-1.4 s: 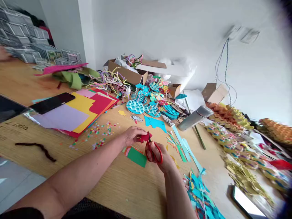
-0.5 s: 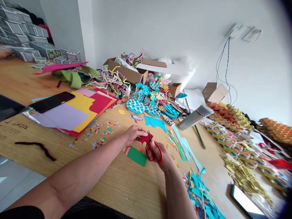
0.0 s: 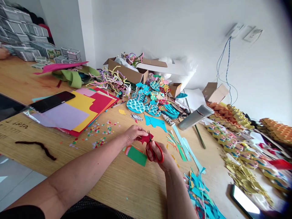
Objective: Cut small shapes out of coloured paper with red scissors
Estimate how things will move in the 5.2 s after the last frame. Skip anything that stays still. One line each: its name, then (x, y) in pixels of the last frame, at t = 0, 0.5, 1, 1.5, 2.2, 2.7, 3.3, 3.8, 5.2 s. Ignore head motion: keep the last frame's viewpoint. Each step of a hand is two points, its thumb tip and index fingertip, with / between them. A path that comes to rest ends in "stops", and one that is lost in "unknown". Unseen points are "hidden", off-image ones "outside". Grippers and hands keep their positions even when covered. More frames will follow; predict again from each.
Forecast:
red scissors: (153, 148) (154, 148) (154, 148) (154, 148) (154, 148) (164, 144) (138, 157) (136, 153) (136, 156)
red paper cutout: (145, 139) (145, 139) (145, 139) (146, 139) (145, 138) (152, 139) (141, 150) (134, 146) (136, 149)
left hand: (150, 135)/(147, 135) (150, 135)/(147, 135) (150, 135)/(147, 135) (150, 135)/(147, 134) (150, 134)/(147, 133) (154, 134)/(153, 132) (143, 144)/(143, 143) (135, 142)/(139, 141) (137, 146)/(137, 142)
right hand: (151, 140)/(147, 150) (151, 140)/(148, 150) (151, 140)/(148, 150) (150, 140)/(148, 149) (151, 139)/(148, 149) (158, 133)/(157, 142) (140, 157)/(143, 158) (173, 195)/(171, 185) (184, 184)/(189, 170)

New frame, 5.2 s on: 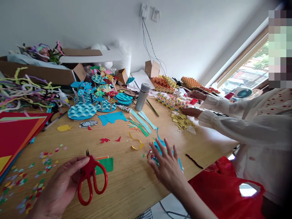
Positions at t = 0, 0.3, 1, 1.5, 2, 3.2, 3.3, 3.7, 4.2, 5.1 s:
pile of blue paper scraps: (164, 152) (166, 156) (189, 144) (193, 142) stops
dark pipe cleaner: (194, 161) (194, 161) (201, 154) (205, 153) stops
yellow paper scraps: (136, 142) (136, 142) (136, 142) (136, 142) (130, 140) hidden hidden hidden hidden hidden
right hand: (150, 157)/(149, 143) (147, 166)/(146, 150) (172, 141)/(169, 134) (171, 137)/(170, 129) (125, 162)/(128, 141) (159, 148)/(159, 135) (166, 141)/(166, 131) (175, 163)/(171, 147) (161, 146)/(159, 134) (134, 139)/(134, 134)

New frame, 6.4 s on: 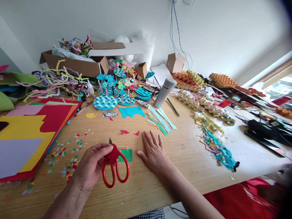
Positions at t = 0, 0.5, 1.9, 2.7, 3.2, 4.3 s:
red scissors: (115, 162) (114, 162) (113, 154) (139, 130) (134, 135) (133, 126)
red paper cutout: (113, 155) (112, 155) (110, 147) (115, 134) (123, 140) (109, 128)
left hand: (114, 148)/(113, 147) (114, 146)/(113, 147) (112, 141)/(110, 141) (114, 129)/(113, 128) (122, 134)/(121, 135) (105, 126)/(104, 127)
right hand: (137, 151)/(143, 134) (116, 148)/(117, 131) (175, 143)/(172, 136) (130, 132)/(137, 136) (122, 135)/(124, 138) (123, 124)/(125, 122)

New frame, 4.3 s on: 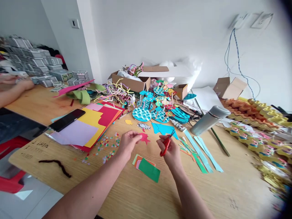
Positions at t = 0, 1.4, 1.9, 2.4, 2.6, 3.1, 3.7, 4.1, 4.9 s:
red scissors: (167, 145) (179, 144) (212, 155) (204, 155) (205, 152) (193, 147) (165, 165) (162, 165) (171, 156)
red paper cutout: (144, 138) (127, 126) stops
green paper rectangle: (149, 170) (149, 170) (149, 170) (149, 170) (149, 170) (151, 170) (150, 170) (150, 170) (153, 159)
long pale blue paper strip: (198, 150) (198, 150) (198, 150) (198, 150) (197, 145) (192, 136) (199, 151) stops
right hand: (158, 140)/(159, 138) (175, 138)/(174, 136) (209, 153)/(210, 150) (203, 153)/(204, 148) (204, 152)/(206, 147) (189, 144)/(190, 141) (162, 163)/(165, 165) (160, 167)/(163, 169) (159, 156)/(164, 156)

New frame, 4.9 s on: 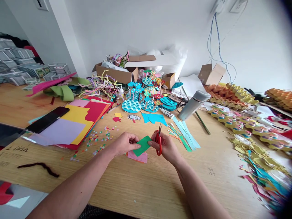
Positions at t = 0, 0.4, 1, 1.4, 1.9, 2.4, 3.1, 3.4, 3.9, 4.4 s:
red scissors: (159, 141) (158, 140) (155, 142) (156, 142) (156, 142) (158, 145) (150, 155) stops
green paper rectangle: (142, 146) (142, 142) (140, 140) (138, 139) (139, 137) (134, 131) (133, 132) (133, 133) stops
left hand: (143, 147)/(140, 147) (143, 145)/(140, 146) (144, 140)/(143, 140) (145, 142)/(143, 144) (140, 132)/(138, 140) (140, 136)/(137, 139) (140, 135)/(140, 136) stops
right hand: (147, 143)/(153, 142) (146, 141)/(151, 139) (144, 143)/(148, 141) (144, 143)/(148, 137) (145, 142)/(147, 138) (152, 136)/(146, 142) (140, 145)/(142, 159) stops

